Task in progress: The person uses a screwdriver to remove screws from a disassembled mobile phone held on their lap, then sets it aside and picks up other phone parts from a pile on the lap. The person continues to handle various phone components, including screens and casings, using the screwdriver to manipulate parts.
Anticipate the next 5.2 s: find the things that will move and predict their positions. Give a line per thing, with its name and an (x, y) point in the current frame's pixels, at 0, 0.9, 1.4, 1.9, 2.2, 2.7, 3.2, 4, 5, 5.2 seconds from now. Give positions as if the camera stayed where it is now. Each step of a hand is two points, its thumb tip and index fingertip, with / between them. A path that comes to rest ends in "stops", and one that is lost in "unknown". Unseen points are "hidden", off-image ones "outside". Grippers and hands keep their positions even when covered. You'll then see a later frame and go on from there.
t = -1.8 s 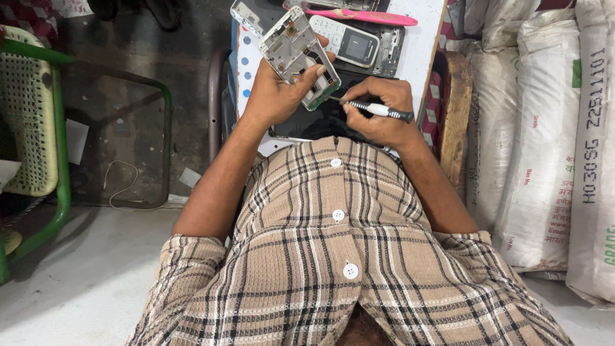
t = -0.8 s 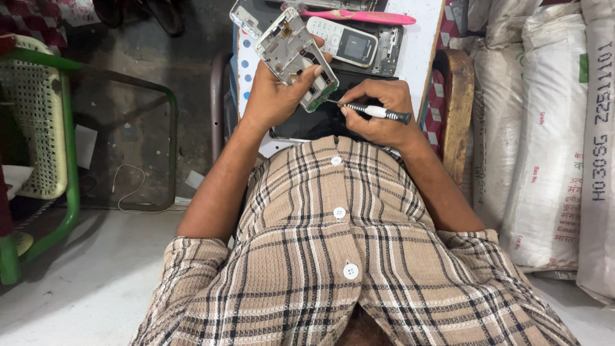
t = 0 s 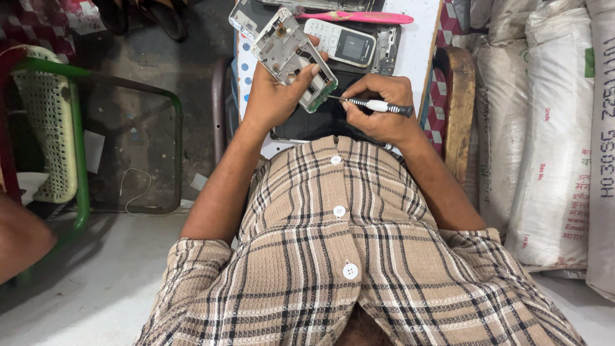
opened white smartphone: (294, 60) (294, 60) (295, 63) (291, 62) (291, 60) (291, 60) (293, 62) (295, 70) (319, 98) (321, 96)
black and white screwdriver: (373, 105) (370, 109) (379, 106) (375, 108) (374, 113) (371, 115) (383, 116) (381, 112) (374, 87) (371, 84)
left hand: (315, 68)/(312, 43) (317, 69)/(314, 44) (316, 69)/(311, 42) (311, 70)/(306, 40) (312, 68)/(306, 38) (311, 69)/(305, 40) (309, 65)/(307, 39) (303, 60)/(316, 49) (334, 95)/(340, 86) (335, 94)/(339, 87)
right hand: (347, 104)/(348, 95) (344, 109)/(345, 99) (351, 100)/(354, 92) (351, 100)/(356, 92) (350, 108)/(353, 100) (347, 112)/(349, 100) (354, 112)/(354, 105) (351, 107)/(346, 100) (336, 75)/(352, 69) (336, 66)/(344, 63)

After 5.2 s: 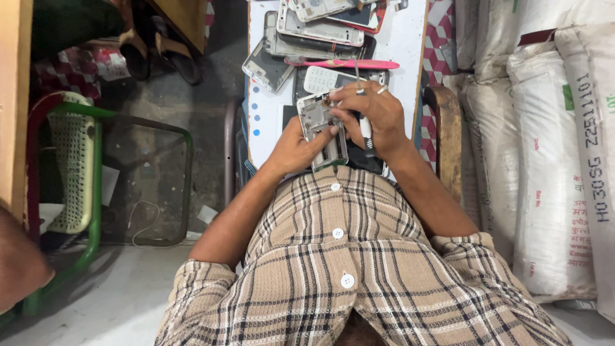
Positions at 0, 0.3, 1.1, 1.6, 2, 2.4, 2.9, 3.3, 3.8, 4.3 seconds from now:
opened white smartphone: (323, 132) (325, 130) (323, 127) (323, 124) (322, 126) (319, 125) (322, 120) stops
black and white screwdriver: (364, 120) (362, 120) (371, 64) (368, 84) (355, 110) (337, 126) (344, 107) stops
left hand: (335, 130)/(338, 125) (337, 129)/(340, 125) (337, 119)/(341, 110) (333, 116)/(341, 107) (332, 119)/(341, 114) (329, 116)/(337, 108) (327, 124)/(335, 112) (321, 106)/(331, 103) stops
right hand: (334, 107)/(341, 104) (337, 110)/(345, 111) (338, 61)/(349, 53) (336, 79)/(343, 72) (334, 99)/(335, 95) (336, 111)/(321, 99) (334, 101)/(328, 93) stops

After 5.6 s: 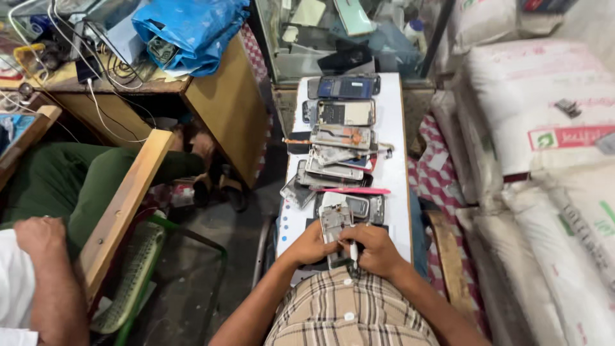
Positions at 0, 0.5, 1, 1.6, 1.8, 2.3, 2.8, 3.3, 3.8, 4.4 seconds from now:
opened white smartphone: (337, 235) (343, 237) (341, 232) (346, 232) (346, 233) (344, 236) (341, 239) (344, 236) (348, 238) (336, 214)
black and white screwdriver: (353, 247) (360, 247) (356, 248) (356, 247) (356, 248) (357, 248) (358, 246) (358, 241) (361, 240) (380, 238)
left hand: (340, 244)/(348, 233) (343, 243)/(352, 227) (345, 244)/(342, 214) (343, 238)/(346, 216) (342, 236)/(344, 213) (343, 236)/(347, 222) (342, 234)/(345, 224) (344, 235)/(346, 224) (346, 240)/(350, 226) (332, 218)/(328, 195)
right hand: (346, 248)/(344, 238) (349, 241)/(348, 234) (349, 247)/(346, 241) (348, 242)/(347, 236) (349, 240)/(347, 235) (349, 240)/(348, 235) (349, 238)/(348, 231) (348, 235)/(348, 229) (348, 234)/(352, 226) (354, 249)/(369, 227)

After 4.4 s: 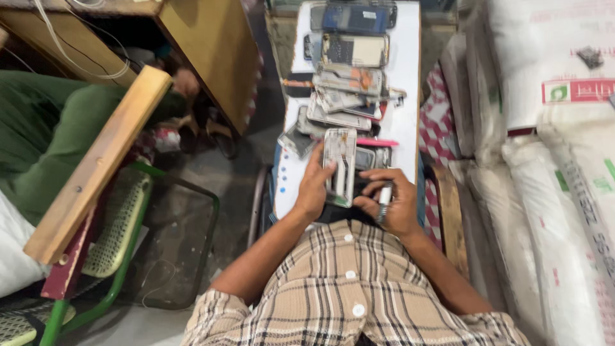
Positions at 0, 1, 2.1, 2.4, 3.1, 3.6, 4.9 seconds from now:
opened white smartphone: (338, 167) (330, 175) (329, 176) (349, 198) (360, 210) (359, 211) (356, 200)
black and white screwdriver: (385, 194) (400, 205) (405, 203) (414, 201) (413, 211) (418, 216) (450, 217)
white work board: (352, 111) (352, 111) (352, 111) (352, 111) (352, 111) (352, 111) (358, 131)
left hand: (335, 171)/(331, 146) (303, 158)/(348, 155) (306, 166)/(341, 160) (356, 216)/(351, 186) (356, 227)/(370, 211) (348, 220)/(354, 197) (298, 193)/(292, 178)
right hand: (357, 204)/(374, 182) (388, 193)/(386, 172) (381, 198)/(380, 195) (395, 192)/(389, 188) (393, 196)/(391, 190) (405, 195)/(402, 190) (436, 195)/(422, 195)

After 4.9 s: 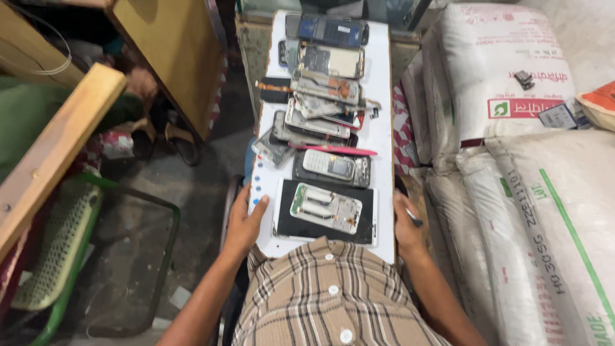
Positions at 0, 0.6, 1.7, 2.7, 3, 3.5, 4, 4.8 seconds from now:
black and white screwdriver: (410, 215) (425, 250) (421, 249) (424, 217) (425, 206) (396, 193) (395, 224) (407, 235)
white work board: (325, 135) (325, 123) (325, 123) (325, 123) (325, 123) (321, 130) (315, 127) (324, 135)
left hand: (266, 198)/(258, 182) (227, 248)/(214, 227) (232, 246)/(219, 229) (227, 232)/(213, 223) (234, 194)/(219, 182) (255, 185)/(260, 169) (253, 183)/(260, 173) (248, 204)/(258, 194)
right hand: (398, 196)/(385, 195) (402, 241)/(422, 236) (403, 239)/(417, 234) (403, 219)/(424, 207) (412, 193)/(431, 175) (381, 183)/(374, 170) (382, 221)/(378, 204) (388, 225)/(396, 206)

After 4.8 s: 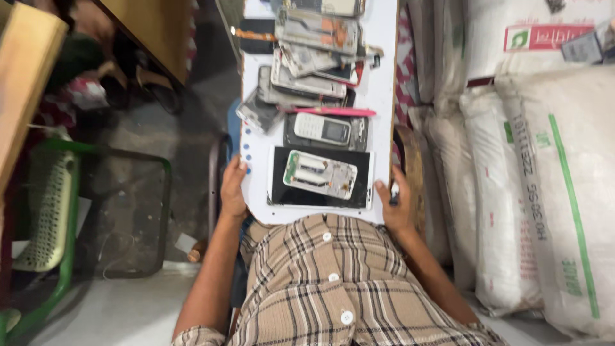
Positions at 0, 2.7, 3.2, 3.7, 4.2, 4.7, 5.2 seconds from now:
black and white screwdriver: (395, 190) (381, 68) (368, 17) outside outside outside hidden
white work board: (317, 91) (323, 55) stops
silver phone frame with orange patch: (318, 31) (338, 75) (333, 41) (329, 9) outside outside hidden
right hand: (378, 181)/(387, 162) (351, 95)/(356, 56) unknown

